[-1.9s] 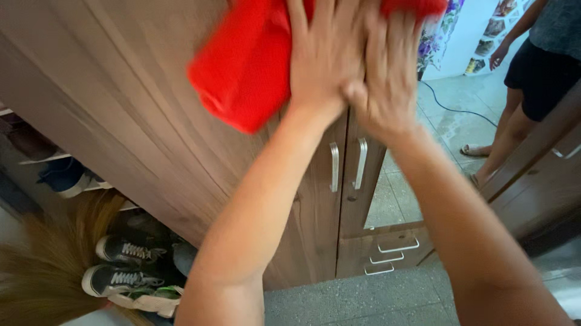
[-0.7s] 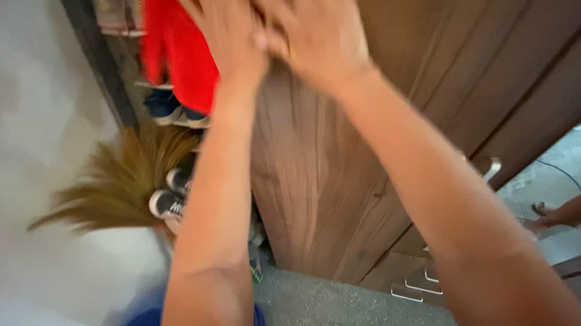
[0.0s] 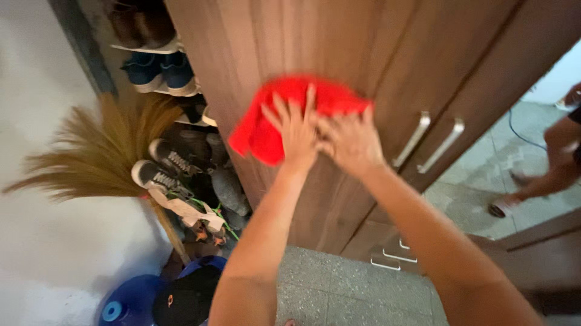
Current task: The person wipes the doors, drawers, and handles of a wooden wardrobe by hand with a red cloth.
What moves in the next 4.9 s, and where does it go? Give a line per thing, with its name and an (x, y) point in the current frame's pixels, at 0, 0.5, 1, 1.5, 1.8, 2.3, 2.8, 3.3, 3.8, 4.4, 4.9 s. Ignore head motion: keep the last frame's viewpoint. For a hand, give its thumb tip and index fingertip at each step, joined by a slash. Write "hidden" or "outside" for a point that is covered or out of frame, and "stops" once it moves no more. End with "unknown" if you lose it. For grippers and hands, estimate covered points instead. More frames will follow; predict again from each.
red cloth: (290, 109) (325, 119) (370, 114) (400, 125) (400, 138) (392, 157) (419, 163) (425, 158) (399, 187) (380, 174) (331, 103)
left hand: (320, 120)/(308, 92) (362, 124)/(365, 98) (414, 122)/(413, 102) (405, 139)/(405, 119) (402, 149)/(399, 125) (390, 169)/(390, 148) (410, 168)/(414, 144) (415, 169)/(420, 143) (387, 187)/(388, 172) (370, 181)/(372, 165) (345, 127)/(341, 103)
right hand: (314, 147)/(315, 117) (349, 153)/(360, 125) (406, 119)/(408, 112) (403, 135)/(417, 120) (409, 141)/(421, 131) (397, 165)/(407, 157) (421, 159)/(437, 152) (424, 155)/(441, 147) (398, 185)/(409, 179) (380, 180)/(390, 164) (347, 124)/(358, 101)

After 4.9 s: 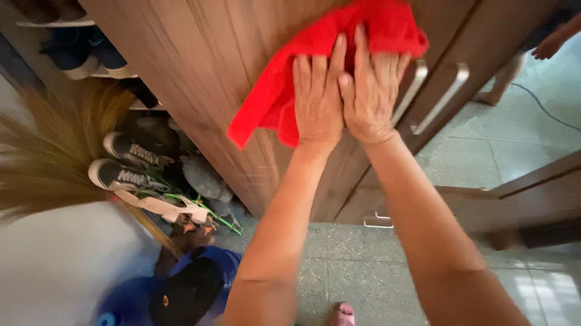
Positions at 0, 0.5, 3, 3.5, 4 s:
red cloth: (318, 53) (318, 155) (343, 171) (259, 174) (252, 192)
left hand: (340, 84)/(333, 50) (326, 170)/(326, 150) (355, 182)/(351, 173) unknown
right hand: (345, 80)/(357, 44) (327, 169)/(334, 149) (355, 176)/(358, 166) (315, 164)/(316, 155) (271, 178)/(268, 168)

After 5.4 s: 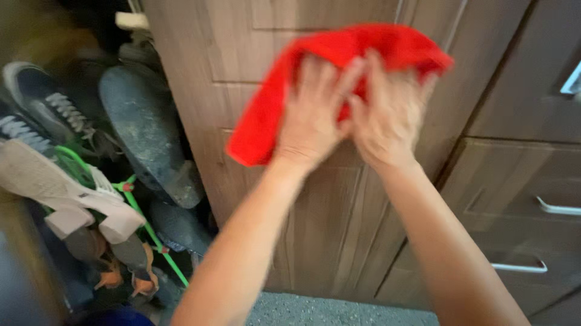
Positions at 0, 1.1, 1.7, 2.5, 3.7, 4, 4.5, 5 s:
red cloth: (331, 68) (371, 68) (414, 148) (431, 162) (368, 193) (353, 200) (314, 136) (231, 144)
left hand: (352, 111)/(353, 61) (459, 72)/(477, 20) (433, 176)/(450, 151) (450, 190)/(461, 161) unknown
right hand: (351, 100)/(370, 55) (471, 64)/(501, 23) (435, 171)/(463, 146) (456, 174)/(480, 157) unknown

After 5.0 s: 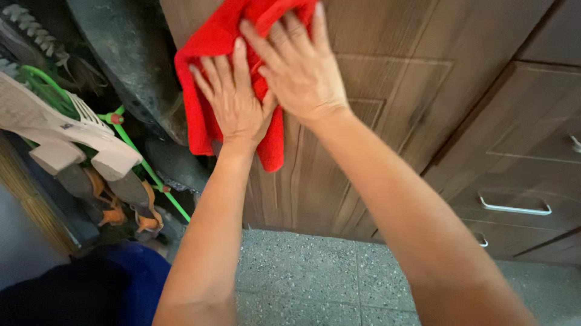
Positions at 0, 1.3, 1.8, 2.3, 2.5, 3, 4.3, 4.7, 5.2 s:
red cloth: (241, 68) (383, 111) (352, 187) (340, 139) (322, 142) (364, 102) (241, 109) (364, 34) (360, 167)
left hand: (276, 82)/(239, 46) (401, 146)/(414, 108) (361, 204)/(378, 184) (340, 154)/(331, 128) (328, 154)/(311, 131) (387, 131)/(387, 90) (260, 119)/(221, 93) (389, 65)/(383, 5) (378, 189)/(388, 160)
right hand: (264, 72)/(250, 25) (403, 131)/(430, 102) (366, 202)/(384, 183) (340, 152)/(346, 124) (324, 153)/(324, 127) (381, 119)/(399, 85) (256, 120)/(230, 81) (380, 55)/outside (376, 177)/(394, 155)

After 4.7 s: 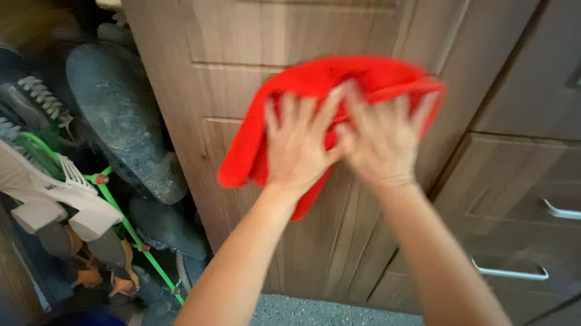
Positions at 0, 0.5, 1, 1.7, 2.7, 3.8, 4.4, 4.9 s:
red cloth: (322, 109) (336, 220) (357, 124) (242, 84) (338, 186) (278, 222) (243, 241) (262, 278)
left hand: (345, 133)/(334, 90) (354, 243)/(361, 214) (381, 161)/(391, 116) (264, 113)/(226, 64) (354, 216)/(358, 179) (292, 227)/(266, 207) (260, 239)/(226, 234) (279, 262)/(261, 253)
right hand: (338, 125)/(351, 85) (352, 230)/(368, 209) (376, 147)/(406, 107) (246, 108)/(235, 47) (350, 200)/(371, 176) (289, 232)/(281, 210) (250, 252)/(244, 235) (258, 300)/(249, 283)

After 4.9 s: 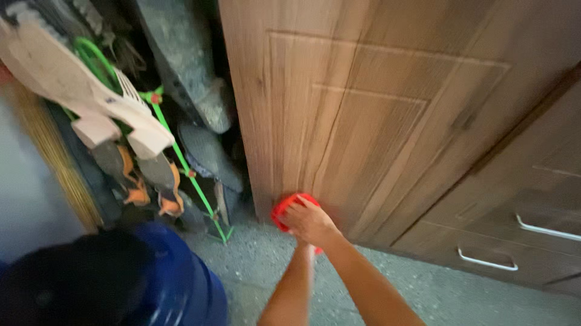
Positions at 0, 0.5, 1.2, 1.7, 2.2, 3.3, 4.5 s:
red cloth: (294, 215) (373, 237) (388, 185) (380, 191) (370, 229) (372, 257) (531, 221)
left hand: (310, 201)/(292, 191) (389, 225)/(376, 212) (431, 191)/(422, 167) (413, 205)/(427, 186) (383, 232)/(387, 220) (369, 237)/(380, 236) (518, 236)/(513, 220)
right hand: (292, 234)/(283, 217) (359, 252)/(361, 241) (424, 222)/(439, 190) (407, 219)/(422, 202) (408, 235)/(390, 221) (456, 240)/(433, 228) (524, 219)/(537, 215)

